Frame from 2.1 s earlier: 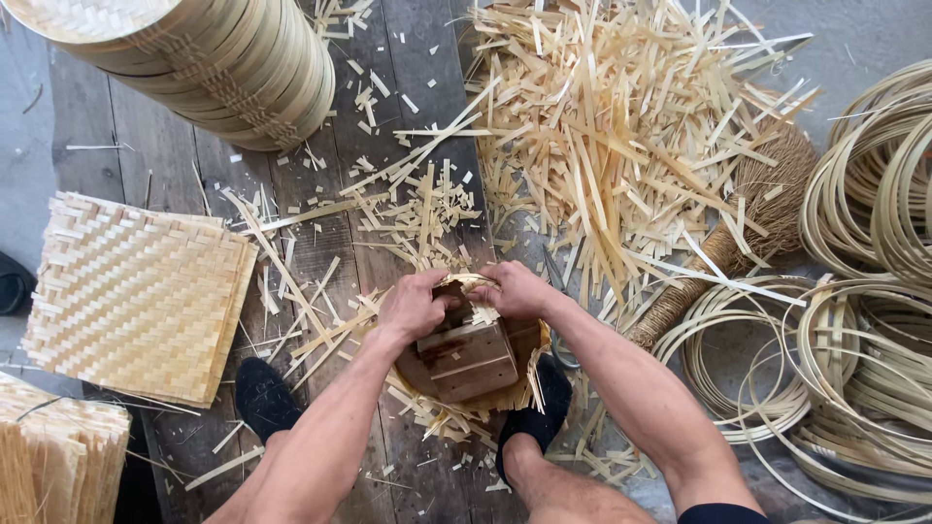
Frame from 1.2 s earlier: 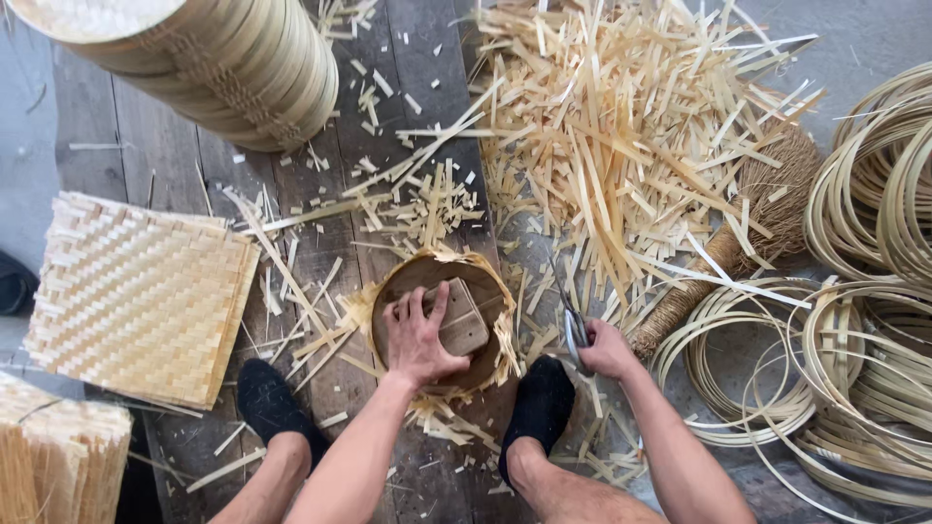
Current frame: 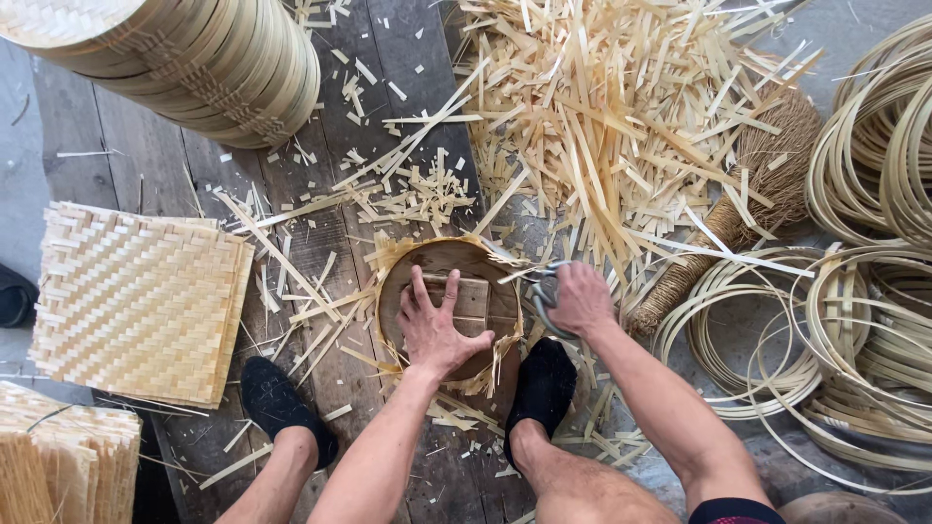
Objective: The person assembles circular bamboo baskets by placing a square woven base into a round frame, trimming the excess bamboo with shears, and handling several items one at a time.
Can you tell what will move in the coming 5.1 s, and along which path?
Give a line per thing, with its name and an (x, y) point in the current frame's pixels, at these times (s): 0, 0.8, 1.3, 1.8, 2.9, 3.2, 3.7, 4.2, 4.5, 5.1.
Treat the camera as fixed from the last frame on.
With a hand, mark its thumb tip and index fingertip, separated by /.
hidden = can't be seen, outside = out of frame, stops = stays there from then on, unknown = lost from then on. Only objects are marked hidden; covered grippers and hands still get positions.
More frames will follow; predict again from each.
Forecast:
metal shears: (539, 285) (543, 287) (535, 280) (518, 274) (523, 278) (526, 279) (535, 280) (535, 290) (531, 289) (528, 287)
left hand: (490, 339)/(456, 268) (457, 367)/(476, 295) (492, 333)/(437, 272) (470, 360)/(466, 284) (462, 361)/(434, 273) (472, 350)/(433, 273) (471, 350)/(451, 281) (474, 307)/(404, 272) (478, 322)/(424, 268) (471, 350)/(452, 282)
right hand: (547, 289)/(566, 279) (546, 284)/(560, 262) (558, 269)/(561, 260) (539, 289)/(551, 262) (537, 291)/(560, 278) (544, 285)/(559, 277) (539, 285)/(561, 271) (536, 286)/(553, 266) (541, 275)/(546, 265) (530, 283)/(546, 265)

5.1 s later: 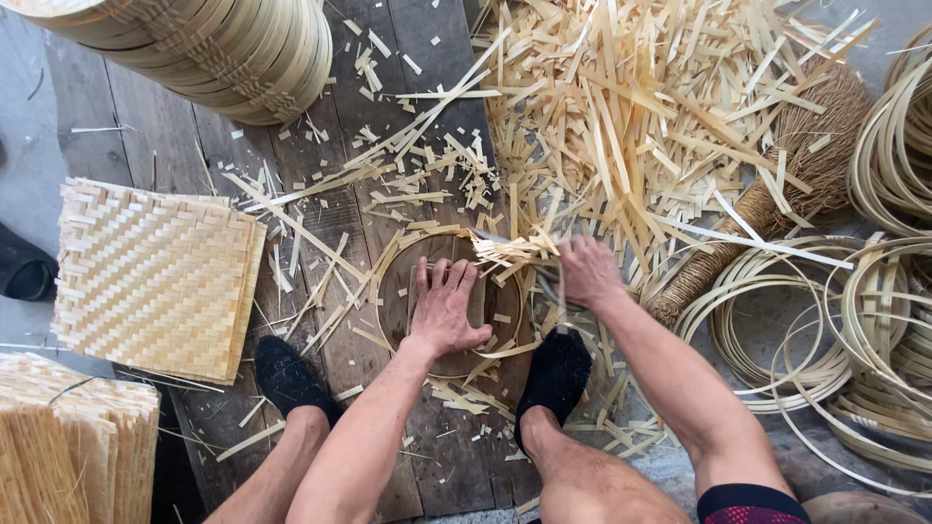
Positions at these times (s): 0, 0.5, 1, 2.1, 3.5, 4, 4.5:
round woven bamboo basket: (449, 304) (451, 301) (451, 298) (465, 297) (497, 246) (541, 248) (402, 235)
round wooden mold with block handle: (450, 304) (453, 299) (455, 299) (465, 299) (515, 261) (554, 269) (535, 302)
metal shears: (548, 271) (538, 261) (601, 245) (633, 233) stops
left hand: (487, 334)/(469, 265) (489, 325)/(453, 251) (455, 263)/(421, 226) (403, 281)/(393, 278) (463, 296)/(449, 254) (502, 310)/(488, 260) (331, 247)/(340, 243)
right hand: (550, 268)/(567, 249) (548, 265)/(564, 251) (599, 249)/(608, 236) (531, 299)/(536, 299) (517, 254)/(503, 240) (577, 250)/(517, 250) (596, 270)/(533, 272)

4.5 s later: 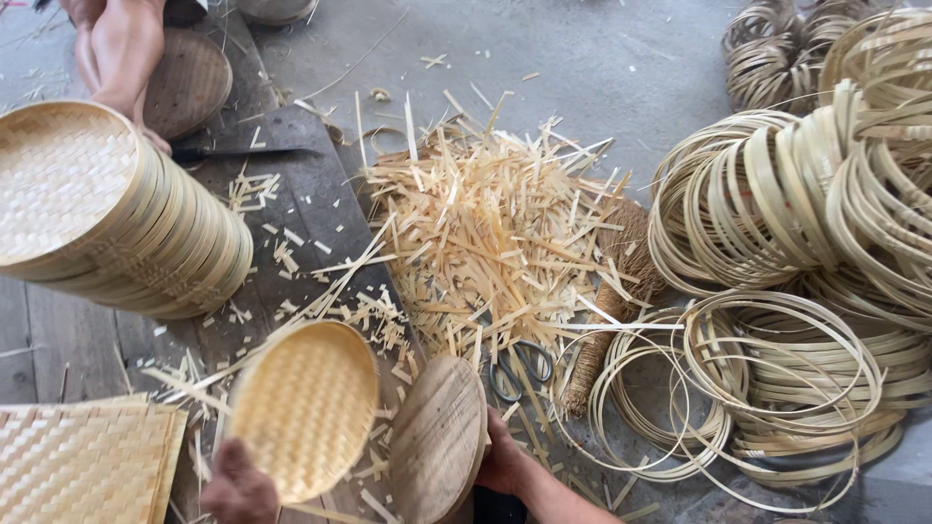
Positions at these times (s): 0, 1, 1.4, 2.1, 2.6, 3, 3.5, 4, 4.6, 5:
round woven bamboo basket: (304, 410) (329, 425) (351, 373) outside outside outside stops
round wooden mold with block handle: (437, 441) (388, 419) (369, 411) (369, 411) (369, 411) (369, 411) (369, 411) hidden hidden hidden
square woven bamboo mat: (80, 470) (80, 470) (80, 470) (80, 470) (80, 470) (34, 489) outside (379, 416) (384, 402) (364, 390)
thin bamboo hoop: hidden hidden hidden hidden hidden hidden hidden hidden (618, 381) (621, 358)
left hand: (233, 438)/(244, 435) (409, 417)/(375, 391) (349, 452)/(364, 428) (42, 241)/(72, 222) (100, 280)/(68, 242) (160, 515)/(98, 516) (74, 502)/(66, 485) (375, 517)/(383, 485) (316, 446)/(308, 440) (306, 430)/(285, 425)
right hand: (482, 398)/(434, 416) (446, 465)/(448, 461) (452, 459)/(454, 455) (454, 451)/(456, 448) (455, 450)/(457, 448) (453, 452)/(456, 449) (453, 445)/(454, 441) (449, 396)/(447, 395) (468, 385)/(477, 372) (590, 430)/(593, 420)

